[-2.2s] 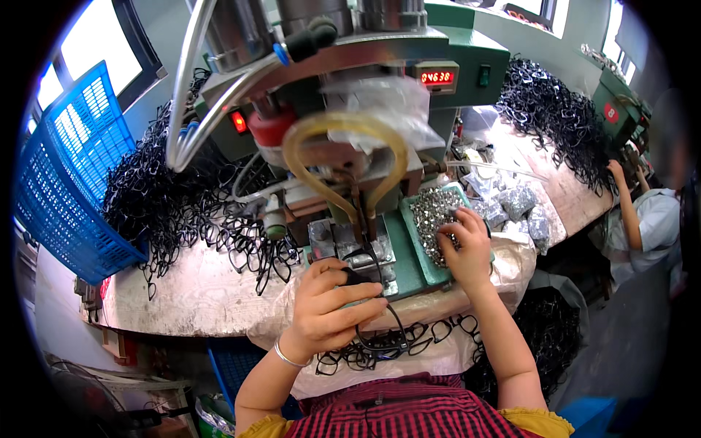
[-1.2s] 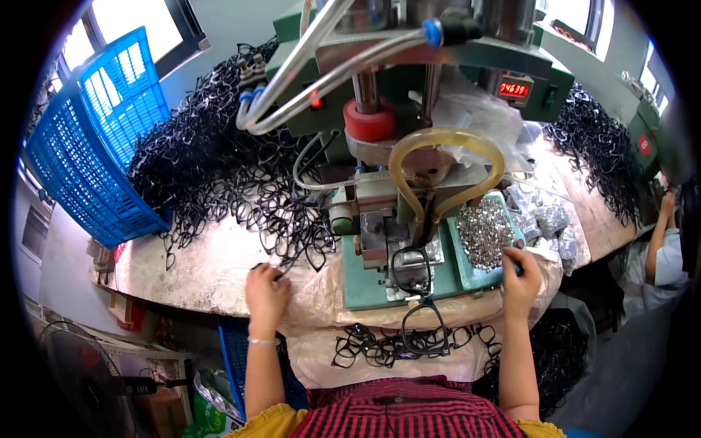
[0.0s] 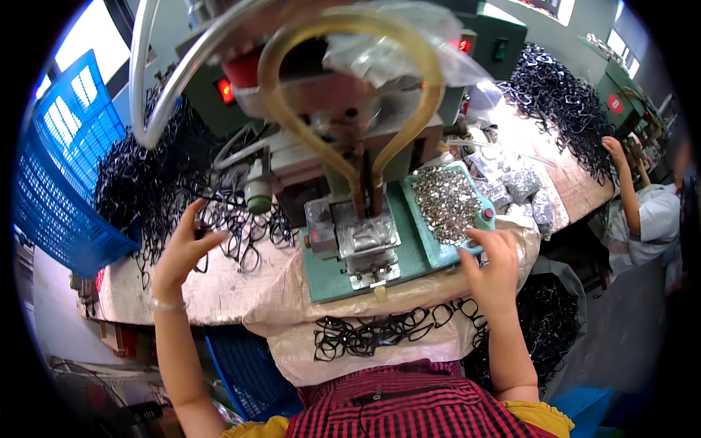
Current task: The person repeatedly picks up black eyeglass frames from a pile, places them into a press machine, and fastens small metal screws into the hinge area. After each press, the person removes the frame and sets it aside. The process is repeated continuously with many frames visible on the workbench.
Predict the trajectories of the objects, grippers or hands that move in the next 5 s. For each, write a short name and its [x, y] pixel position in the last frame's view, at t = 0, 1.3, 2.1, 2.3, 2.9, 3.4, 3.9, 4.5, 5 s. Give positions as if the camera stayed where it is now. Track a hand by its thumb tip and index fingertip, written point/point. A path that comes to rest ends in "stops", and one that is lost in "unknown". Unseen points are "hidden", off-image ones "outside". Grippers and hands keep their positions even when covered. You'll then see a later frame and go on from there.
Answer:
black eyeglass frame: [217, 208] [377, 292] [377, 292] [377, 292] [377, 292] hidden hidden hidden hidden
black eyeglass frame: hidden [244, 266] [241, 257] [229, 229] [224, 209] [324, 287] [376, 287] stops
left hand: [219, 234]/[210, 203] [330, 325]/[337, 318] [245, 276]/[241, 272] [238, 246]/[238, 246] [225, 216]/[230, 217] [339, 336]/[327, 326] [379, 304]/[377, 293] [226, 218]/[214, 229] [225, 234]/[226, 248]
right hand: [459, 252]/[466, 233] [443, 205]/[446, 200] [484, 247]/[487, 240] [430, 226]/[430, 216] [370, 228]/[383, 189] [465, 240]/[471, 229] [433, 212]/[438, 208] [409, 192]/[413, 183] [468, 250]/[469, 242]

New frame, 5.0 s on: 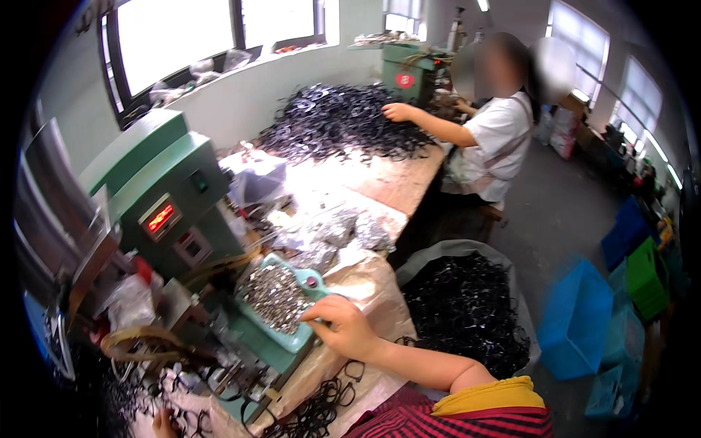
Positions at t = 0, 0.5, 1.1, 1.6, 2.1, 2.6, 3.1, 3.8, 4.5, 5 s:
black eyeglass frame: [188, 420] [174, 418] [225, 380] hidden hidden hidden [257, 394] hidden hidden hidden
black eyeglass frame: hidden hidden hidden hidden hidden hidden [155, 417] [253, 392] stops
left hand: [161, 404]/[169, 414] [173, 416]/[174, 412] [249, 402]/[246, 399] [270, 362]/[269, 351] [231, 350]/[225, 336] [145, 378]/[137, 375] [155, 423]/[151, 416] [261, 396]/[255, 387] [191, 410]/[187, 403] [150, 402]/[158, 406]
right hand: [310, 321]/[305, 316] [226, 346]/[222, 317] [272, 317]/[264, 303] [264, 311]/[261, 304] [244, 310]/[241, 304] [260, 348]/[259, 342] [222, 349]/[216, 310] [288, 302]/[286, 294] [266, 289]/[261, 284] [298, 322]/[292, 317]

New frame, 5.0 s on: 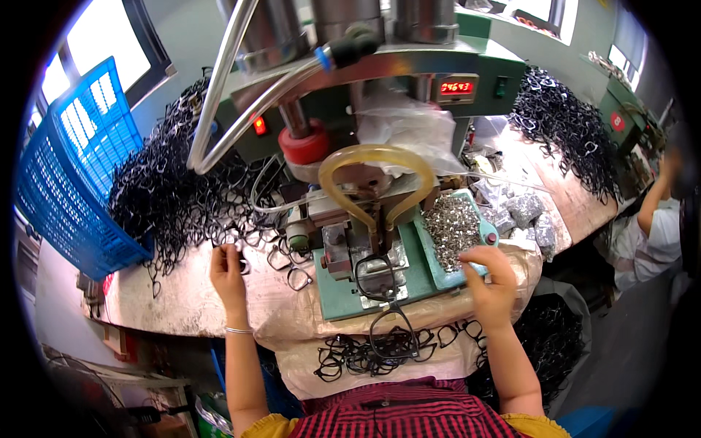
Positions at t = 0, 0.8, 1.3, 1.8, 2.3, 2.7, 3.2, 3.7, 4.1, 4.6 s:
black eyeglass frame: [230, 247] [247, 263] [393, 313] [386, 307] [386, 307] [386, 307] hidden hidden hidden hidden
black eyeglass frame: [289, 269] [289, 269] [289, 269] [289, 269] [289, 269] [289, 269] [289, 269] [285, 270] [245, 288] [270, 296]
small yellow snack packet: hidden hidden hidden [494, 166] [469, 413] [427, 431] [511, 245] [500, 176] stops
left hand: [232, 247]/[237, 254] [266, 258]/[272, 250] [388, 317]/[389, 311] [303, 335]/[292, 323] [431, 411]/[431, 394] outside [252, 306]/[255, 304] [275, 283]/[282, 269] [261, 285]/[265, 279] [280, 302]/[270, 298]
right hand: [465, 266]/[464, 259] [385, 254]/[395, 217] [483, 203]/[481, 197] [503, 177]/[506, 182] [447, 410]/[457, 396] outside [525, 256]/[526, 261] [480, 210]/[490, 218] [458, 246]/[464, 242] [450, 252]/[452, 244]

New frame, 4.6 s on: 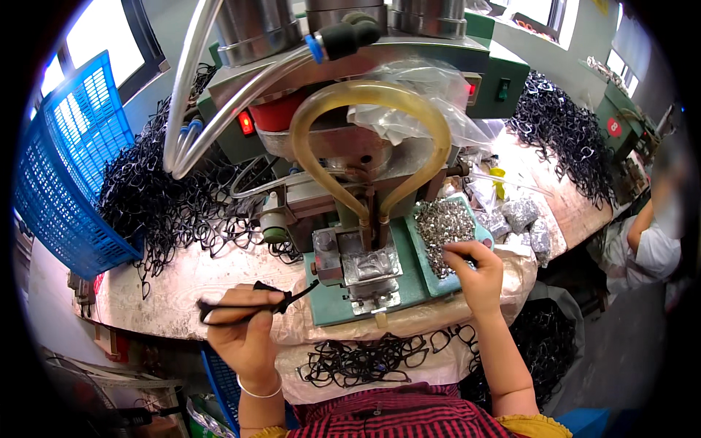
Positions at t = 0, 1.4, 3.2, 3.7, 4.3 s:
black eyeglass frame: [259, 303] [365, 305] [377, 314] hidden hidden
black eyeglass frame: hidden hidden [215, 270] [310, 324] [377, 311]
left hand: [268, 311]/[258, 306] [368, 324]/[380, 314] [217, 266]/[217, 250] [282, 297]/[314, 296] [369, 289]/[391, 297]
right hand: [445, 258]/[447, 250] [422, 252]/[424, 230] [388, 248]/[393, 233] [396, 266]/[404, 234] [429, 241]/[430, 232]

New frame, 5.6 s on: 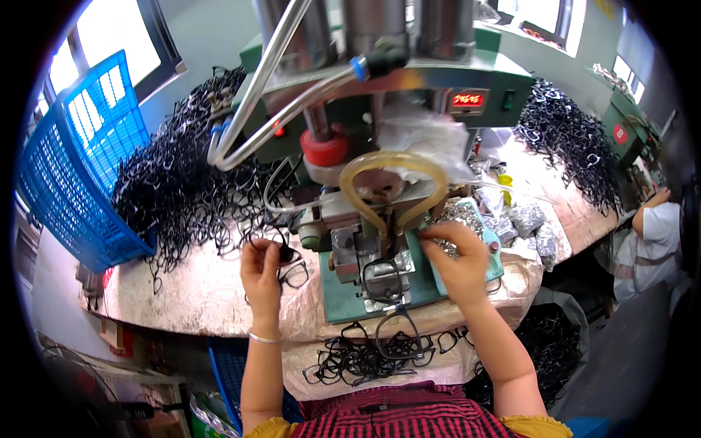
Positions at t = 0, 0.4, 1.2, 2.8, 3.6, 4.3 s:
black eyeglass frame: [269, 249] [269, 273] [387, 314] hidden hidden hidden
black eyeglass frame: hidden hidden hidden hidden [273, 268] [328, 313]
left hand: [269, 247]/[269, 248] [267, 278]/[272, 265] [386, 328]/[397, 316] [269, 252]/[274, 242] [269, 275]/[271, 265] [348, 309]/[357, 310]
right hand: [431, 249]/[431, 239] [396, 253]/[409, 226] [448, 241]/[452, 237] [450, 261]/[454, 253] [403, 261]/[415, 228] [441, 291]/[440, 259]

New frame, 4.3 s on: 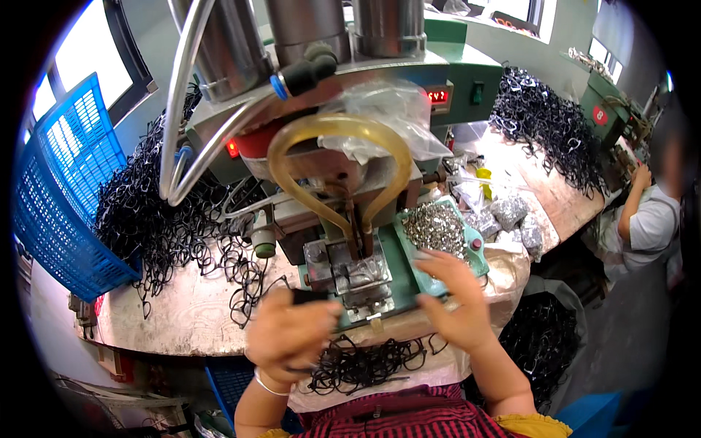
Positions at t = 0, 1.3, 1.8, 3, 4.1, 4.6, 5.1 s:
black eyeglass frame: [303, 328] [371, 319] [371, 319] hidden hidden hidden hidden
black eyeglass frame: hidden hidden [218, 255] [369, 316] [371, 320] [371, 320] hidden
left hand: [324, 324]/[332, 324] [263, 293]/[254, 291] [217, 261]/[221, 267] [370, 289]/[385, 313] [273, 262]/[262, 263] [245, 285]/[245, 281] [246, 320]/[249, 306]
right hand: [423, 296]/[418, 263] [430, 239]/[430, 233] [436, 281]/[435, 271] [436, 244]/[440, 237] [454, 238]/[455, 232] [380, 261]/[382, 250] [426, 240]/[429, 234]

